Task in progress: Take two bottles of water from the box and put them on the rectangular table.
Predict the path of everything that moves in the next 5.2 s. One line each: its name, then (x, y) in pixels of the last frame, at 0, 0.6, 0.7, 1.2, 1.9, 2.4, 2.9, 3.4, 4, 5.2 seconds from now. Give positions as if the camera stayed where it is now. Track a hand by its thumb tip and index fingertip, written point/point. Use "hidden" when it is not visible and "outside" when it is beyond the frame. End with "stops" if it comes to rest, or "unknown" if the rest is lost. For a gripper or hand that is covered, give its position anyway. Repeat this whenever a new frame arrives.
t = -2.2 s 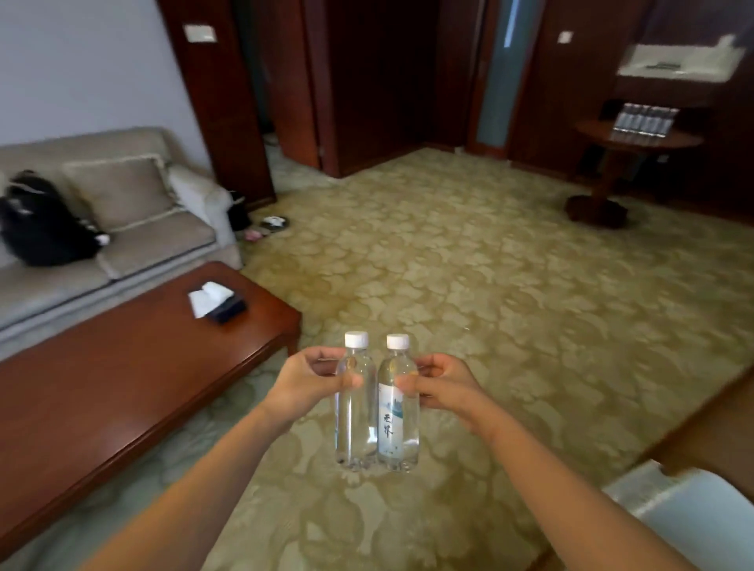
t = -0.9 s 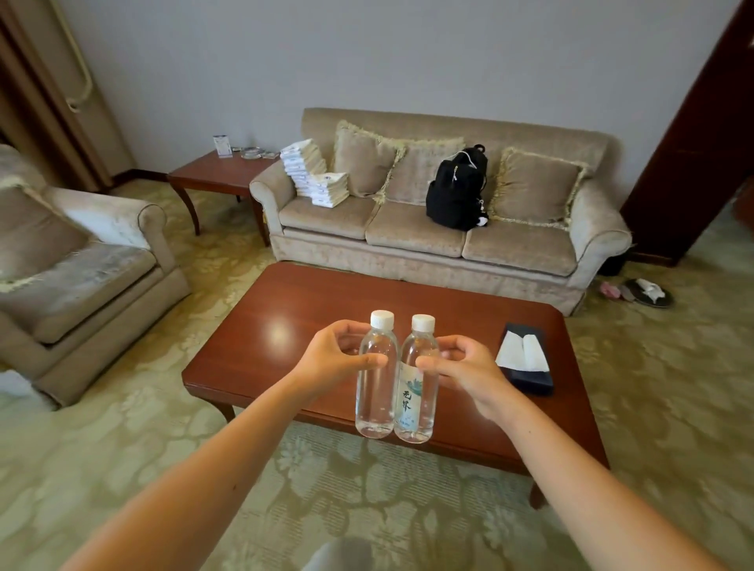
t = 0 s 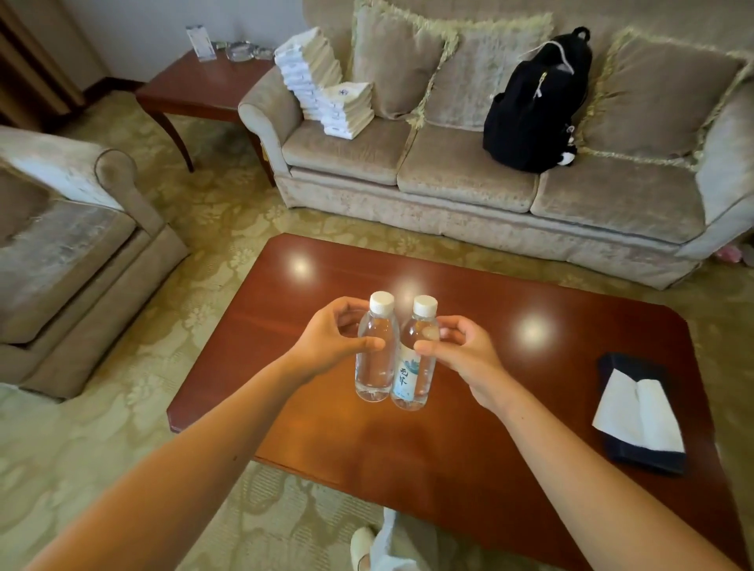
clear water bottle with white cap: (376, 350) (360, 320) (356, 324) (347, 339) (342, 347) (345, 341) stops
clear water bottle with white cap: (416, 356) (385, 322) (380, 326) (365, 344) (361, 353) (366, 344) stops
left hand: (382, 347)/(372, 313) (362, 323)/(356, 300) (358, 327)/(353, 304) (348, 339)/(344, 318) (348, 344)/(339, 320) (348, 350)/(341, 327) (353, 354)/(340, 333) (353, 357)/(337, 333) (350, 351)/(339, 329) (351, 359)/(328, 328)
right hand: (414, 350)/(429, 326) (385, 324)/(395, 306) (381, 327)/(390, 310) (366, 341)/(377, 320) (364, 346)/(369, 328) (365, 352)/(377, 332) (364, 353)/(377, 334) (365, 353)/(377, 334) (366, 354)/(378, 334) (367, 358)/(388, 335)

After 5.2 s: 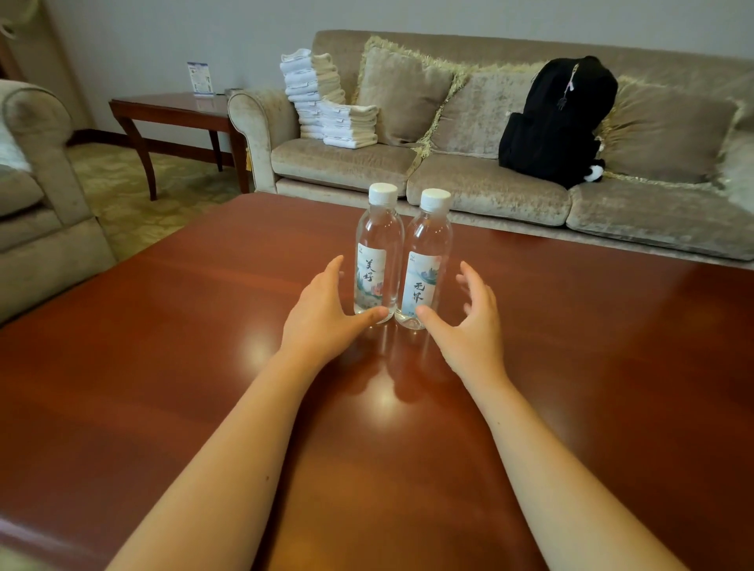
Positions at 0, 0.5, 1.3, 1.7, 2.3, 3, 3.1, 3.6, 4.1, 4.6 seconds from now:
left hand: (387, 308)/(341, 252) (386, 396)/(371, 353) (388, 401)/(367, 366) (381, 437)/(370, 369) unknown
right hand: (421, 307)/(462, 262) (409, 395)/(421, 354) (411, 402)/(420, 368) (429, 448)/(443, 371) unknown

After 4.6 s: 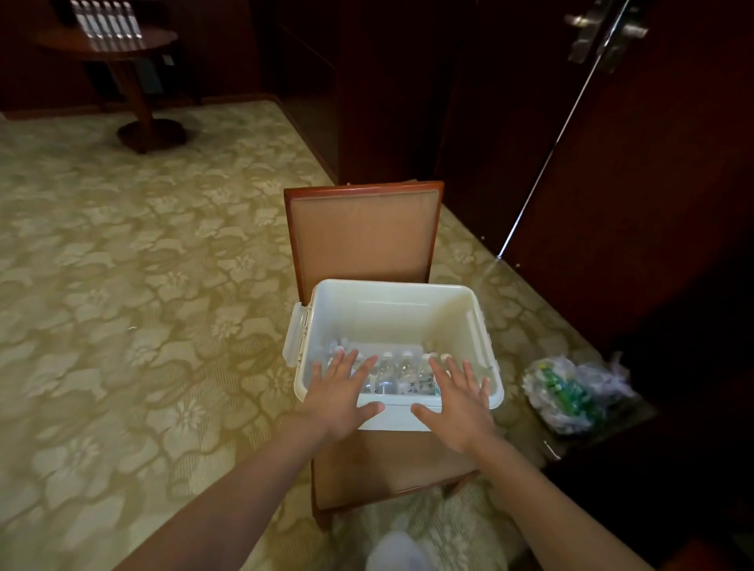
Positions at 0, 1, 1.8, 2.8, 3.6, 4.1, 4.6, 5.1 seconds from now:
clear water bottle with white cap: hidden (389, 371) (387, 373) (386, 344) (269, 387) outside hidden hidden
clear water bottle with white cap: hidden (410, 377) (407, 377) (406, 348) (298, 363) outside outside hidden
left hand: (382, 398)/(374, 351) (390, 362)/(378, 346) (390, 372)/(386, 347) (394, 341)/(379, 313) (267, 371)/(226, 354) outside unknown
right hand: (413, 399)/(433, 351) (408, 356)/(408, 339) (404, 371)/(399, 348) (402, 346)/(400, 314) (295, 358)/(277, 329) outside unknown

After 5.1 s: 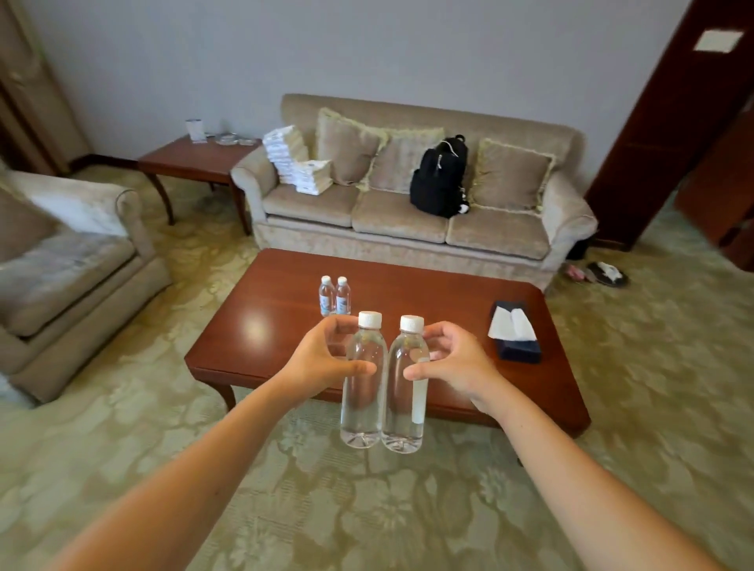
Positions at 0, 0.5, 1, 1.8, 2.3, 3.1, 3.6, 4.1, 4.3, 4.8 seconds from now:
clear water bottle with white cap: (364, 381) (364, 299) (377, 270) (384, 302) (375, 306) (369, 305) (366, 306) (364, 305) (364, 304) (359, 300)
clear water bottle with white cap: (406, 385) (395, 300) (400, 267) (399, 304) (388, 313) (381, 310) stops
left hand: (376, 372)/(359, 327) (376, 282)/(363, 255) (382, 260)/(376, 236) (389, 303)/(384, 283) (379, 308)/(374, 290) (374, 306)/(365, 288) (360, 308)/(368, 290) (348, 312)/(359, 296) (349, 317)/(355, 300) (344, 317)/(352, 301)
right hand: (406, 377)/(419, 341) (395, 292)/(405, 270) (397, 264)/(408, 248) (397, 306)/(406, 292) (385, 312)/(396, 299) (378, 308)/(389, 295) (366, 292)/(370, 282) (362, 287)/(366, 290) (360, 285)/(362, 290) (358, 282)/(360, 285)

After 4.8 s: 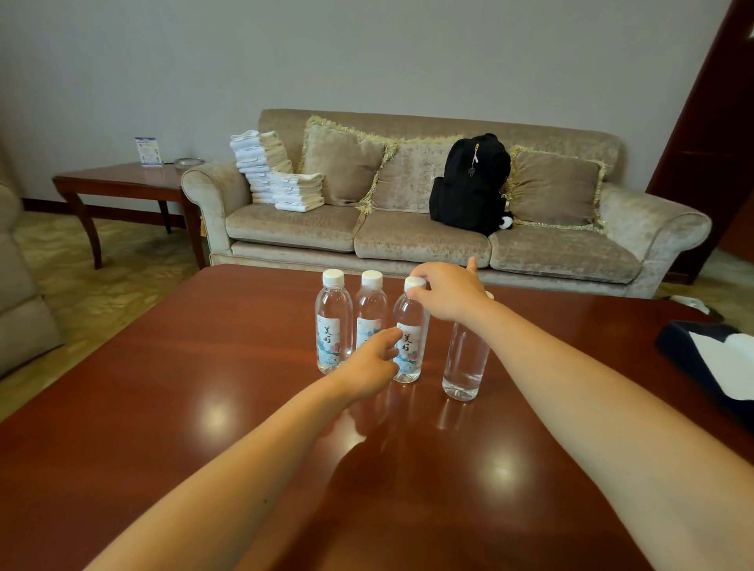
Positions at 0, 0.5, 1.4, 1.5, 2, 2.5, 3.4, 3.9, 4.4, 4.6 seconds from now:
clear water bottle with white cap: (469, 350) (469, 350) (470, 349) (471, 350) (473, 352) (448, 337) (441, 333) stops
left hand: (383, 368)/(396, 329) (391, 363)/(394, 324) (440, 367)/(447, 336) (441, 369)/(447, 337) (444, 373)/(450, 340) (431, 371)/(435, 343) (421, 403)/(422, 369) (426, 435)/(413, 402) (425, 436)/(412, 405) (424, 437)/(408, 408)
right hand: (411, 282)/(413, 290) (409, 281)/(406, 278) (468, 303)/(465, 296) (463, 306)/(477, 306) (477, 317)/(475, 306) (447, 299)/(452, 301) (446, 383)/(463, 340) (440, 430)/(451, 400) stops

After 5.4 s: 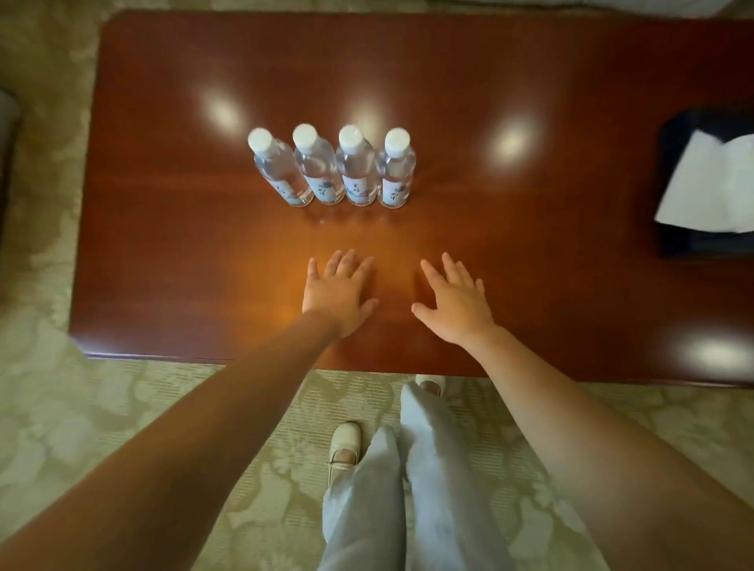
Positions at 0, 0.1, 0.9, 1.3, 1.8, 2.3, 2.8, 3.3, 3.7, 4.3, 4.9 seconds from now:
left hand: (376, 296)/(369, 253) (378, 306)/(370, 255) outside unknown
right hand: (412, 302)/(424, 257) (422, 313)/(440, 262) outside unknown

